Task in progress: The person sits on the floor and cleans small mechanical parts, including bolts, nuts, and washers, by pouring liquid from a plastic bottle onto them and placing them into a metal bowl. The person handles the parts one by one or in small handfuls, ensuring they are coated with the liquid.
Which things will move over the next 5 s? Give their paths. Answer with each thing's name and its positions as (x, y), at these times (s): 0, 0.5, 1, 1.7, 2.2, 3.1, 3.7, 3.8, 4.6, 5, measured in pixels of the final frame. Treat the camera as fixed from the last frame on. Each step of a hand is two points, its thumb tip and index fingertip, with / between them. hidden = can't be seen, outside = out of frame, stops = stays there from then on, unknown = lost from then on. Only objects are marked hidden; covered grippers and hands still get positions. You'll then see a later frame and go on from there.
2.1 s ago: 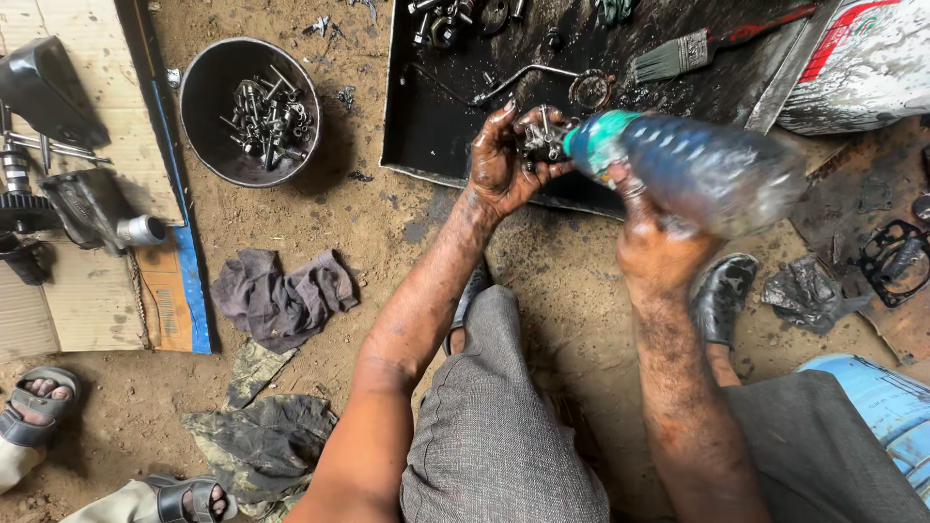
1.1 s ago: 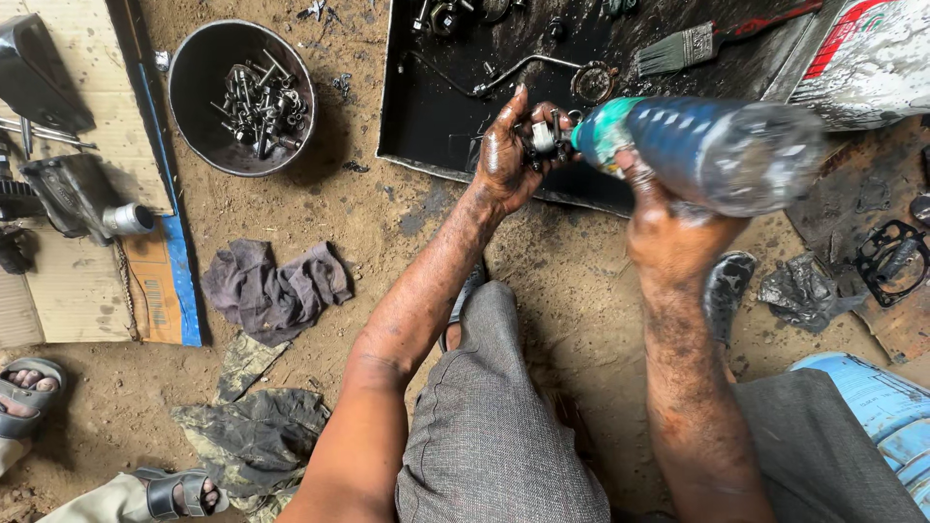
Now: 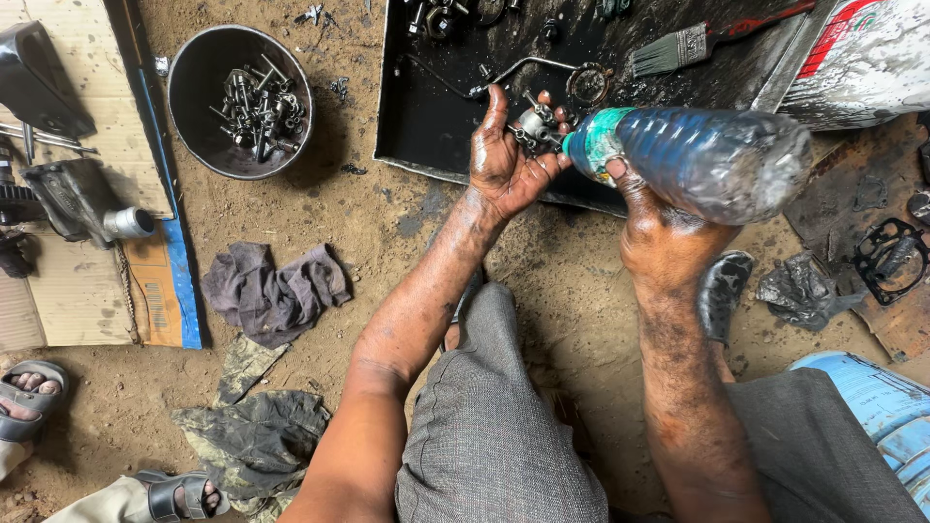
plastic bottle with green cap: (686, 157) (698, 152) (696, 152) (713, 155) (722, 154) (730, 135) (693, 203) (670, 207) (602, 196) (609, 193)
handful of small metal fittings: (533, 126) (522, 142) (517, 143) (518, 138) (529, 143) (544, 155) (505, 149) (492, 163) (519, 181) (515, 180)
left hand: (487, 87)/(546, 99) (497, 88)/(529, 117) (500, 88)/(525, 122) (493, 96)/(528, 124) (517, 109)/(542, 121) (531, 98)/(558, 136) (510, 114)/(506, 128) (490, 120)/(492, 137) (516, 131)/(528, 165) (499, 126)/(520, 162)
right hand: (613, 167)/(666, 144) (631, 159)/(681, 137) (629, 164)/(685, 137) (642, 161)/(713, 137) (659, 160)/(712, 144) (706, 147)/(732, 120) (711, 194)/(689, 181) (691, 194)/(659, 181) (614, 212)/(577, 179) (620, 210)/(582, 175)

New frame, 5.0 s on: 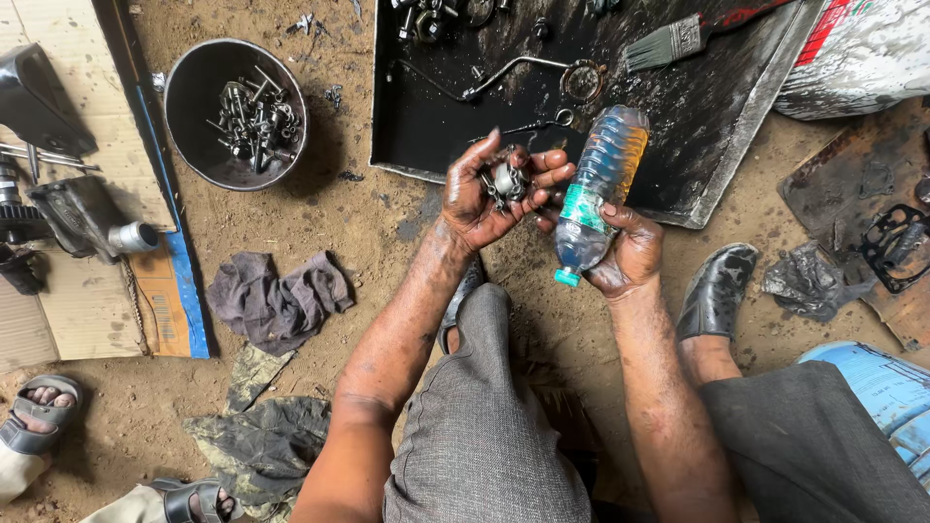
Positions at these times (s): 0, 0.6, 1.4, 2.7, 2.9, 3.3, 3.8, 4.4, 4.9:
plastic bottle with green cap: (600, 192) (618, 192) (634, 193) (638, 203) (638, 205) (639, 206) (659, 203) (675, 168) (655, 168)
handful of small metal fittings: (507, 182) (523, 179) (532, 172) hidden hidden hidden hidden hidden hidden
left hand: (490, 129)/(511, 163) (490, 128)/(524, 154) (518, 141)/(532, 144) (394, 15)/outside (438, 8)/outside outside outside (506, 105)/(543, 78) (507, 100)/(544, 74)
right hand: (611, 208)/(574, 175) (625, 217)/(579, 176) (653, 208)/(583, 171) (661, 214)/(617, 179) (660, 218)/(617, 181) (659, 217)/(616, 184) (679, 207)/(637, 176) (601, 176)/(645, 153) (600, 173)/(641, 154)

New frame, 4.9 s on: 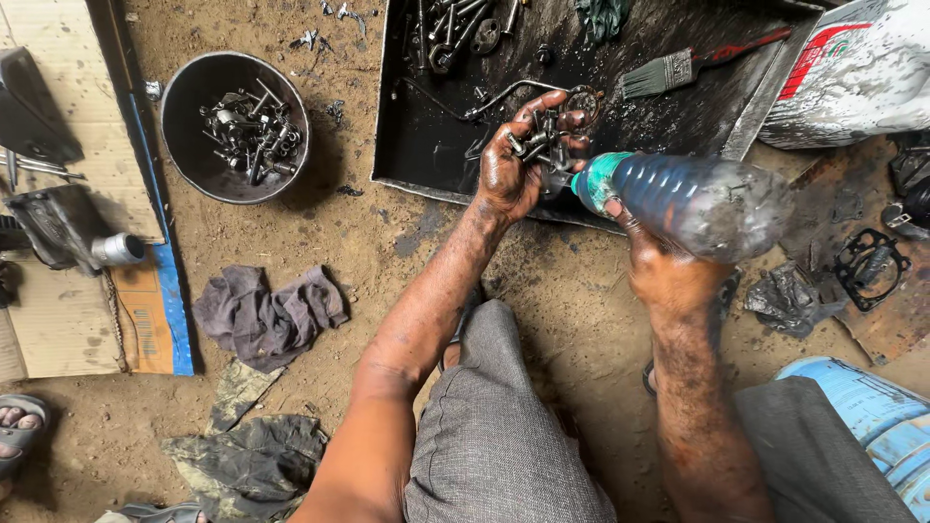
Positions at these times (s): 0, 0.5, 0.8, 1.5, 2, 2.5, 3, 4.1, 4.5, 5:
plastic bottle with green cap: (680, 198) (685, 182) (682, 174) (708, 160) (705, 174) (705, 187) (728, 173) (707, 185) (679, 198) (695, 210)
handful of bolts: (542, 141) (547, 152) (547, 158) (558, 165) (547, 162) (539, 157) (544, 162) (409, 89) (207, 89) hidden
left hand: (526, 119)/(562, 93) (527, 111)/(574, 102) (538, 111)/(591, 111) (546, 125)/(589, 126) (534, 115)/(584, 112) (520, 110)/(574, 96) (532, 118)/(583, 111) (380, 75)/(400, 71) (224, 77)/(217, 67) (479, 45)/outside
right hand: (625, 199)/(665, 182) (611, 187)/(656, 166) (605, 187)/(654, 163) (626, 171)/(675, 149) (627, 185)/(674, 154) (622, 204)/(669, 174) (639, 178)/(678, 160) (717, 189)/(699, 170) (693, 198)/(672, 187) (711, 207)/(686, 197)

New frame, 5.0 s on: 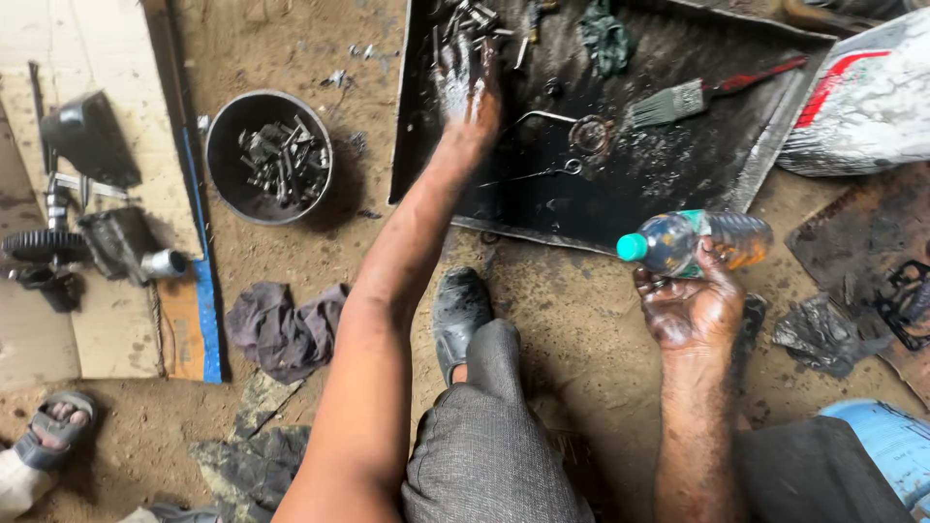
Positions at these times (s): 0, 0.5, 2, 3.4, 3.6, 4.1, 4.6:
plastic bottle with green cap: (696, 243) (690, 241) (668, 233) (683, 217) (678, 214) (717, 199) (696, 226)
round metal disc with holes: hidden hidden (528, 181) (541, 172) (545, 176) (555, 179) (484, 181)
left hand: (488, 91)/(484, 42) (479, 80)/(497, 43) (512, 153)/(535, 161) (524, 143)/(547, 153) (533, 141)/(558, 151) (578, 173)/(590, 138) (473, 195)/(486, 164)
right hand: (710, 240)/(688, 229) (699, 241)/(686, 228) (606, 235)/(655, 212) (604, 220)/(644, 199) (603, 218)/(662, 194) (669, 210)/(724, 186) (708, 221)/(693, 202)

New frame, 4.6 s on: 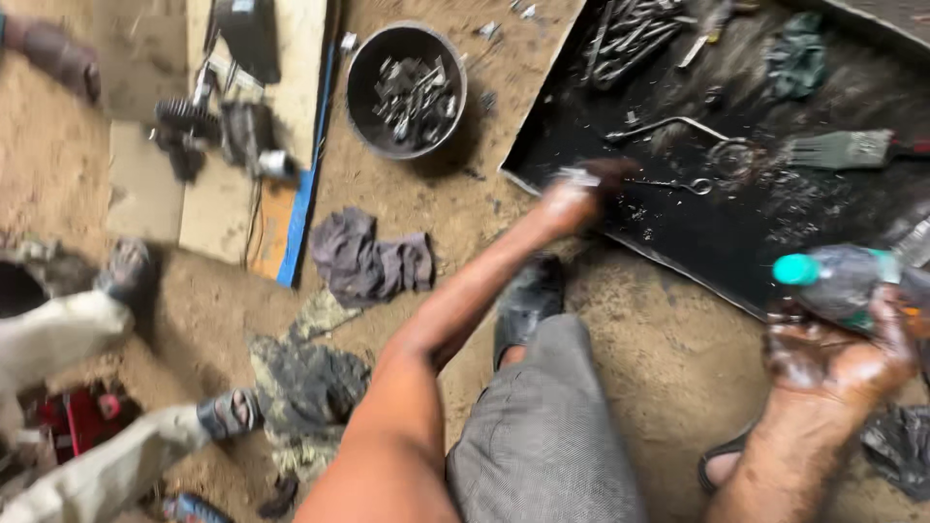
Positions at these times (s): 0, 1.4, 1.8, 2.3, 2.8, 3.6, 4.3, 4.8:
plastic bottle with green cap: (860, 285) (794, 289) (790, 280) outside outside outside outside outside
round metal disc with holes: (610, 180) (360, 121) stops
dark metal shaft: hidden hidden hidden outside (675, 180) (807, 403) (806, 400) (821, 331)
left hand: (597, 191)/(621, 163) (595, 81)/(607, 37) (632, 109)/(655, 89) (722, 33)/outside (701, 189)/(697, 152) (854, 436)/(854, 368) (827, 405)/(868, 366) (844, 376)/(867, 305)
right hand: (882, 282)/(863, 259) (813, 295)/(786, 275) (816, 282)/(783, 268) (922, 248)/(924, 224) (922, 235)/outside outside outside outside

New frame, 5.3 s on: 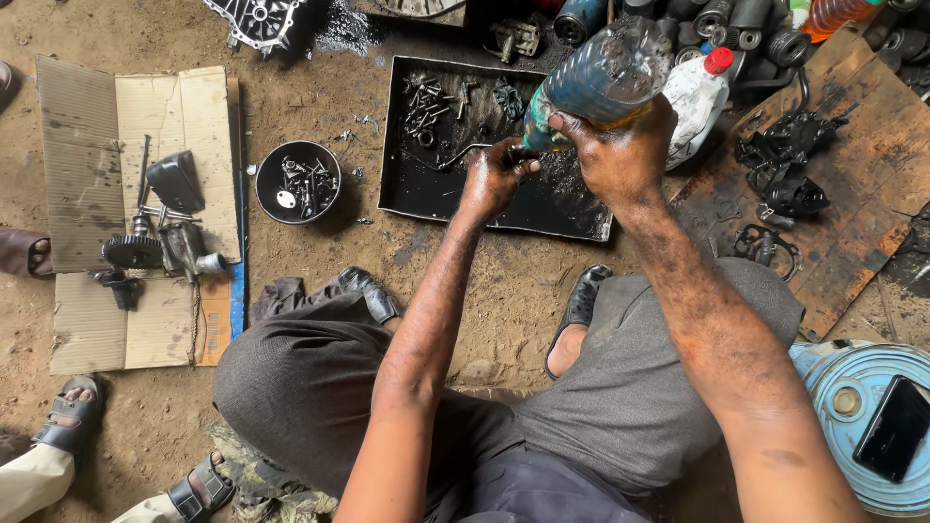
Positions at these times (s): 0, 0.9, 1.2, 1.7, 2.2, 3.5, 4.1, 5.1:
plastic bottle with green cap: (596, 84) (597, 89) (597, 93) (692, 91) (644, 78) (651, 114) (611, 112) (623, 107)
dark metal shaft: (517, 155) (512, 143) (514, 144) (459, 75) hidden hidden hidden hidden
small metal bolt: hidden hidden hidden hidden hidden (422, 147) (529, 137) (528, 136)
left hand: (536, 165)/(528, 145) (528, 148)/(530, 132) (534, 149)/(533, 137) (490, 90)/(489, 74) (372, 194)/(362, 192) (434, 142)/(426, 141) (519, 141)/(530, 127) (516, 137)/(522, 146)
right hand: (549, 119)/(576, 95) (553, 123)/(582, 100) (554, 124)/(581, 101) (701, 74)/(702, 67) (613, 127)/(600, 108) (643, 118)/(649, 106) (575, 130)/(610, 111) (585, 131)/(614, 115)

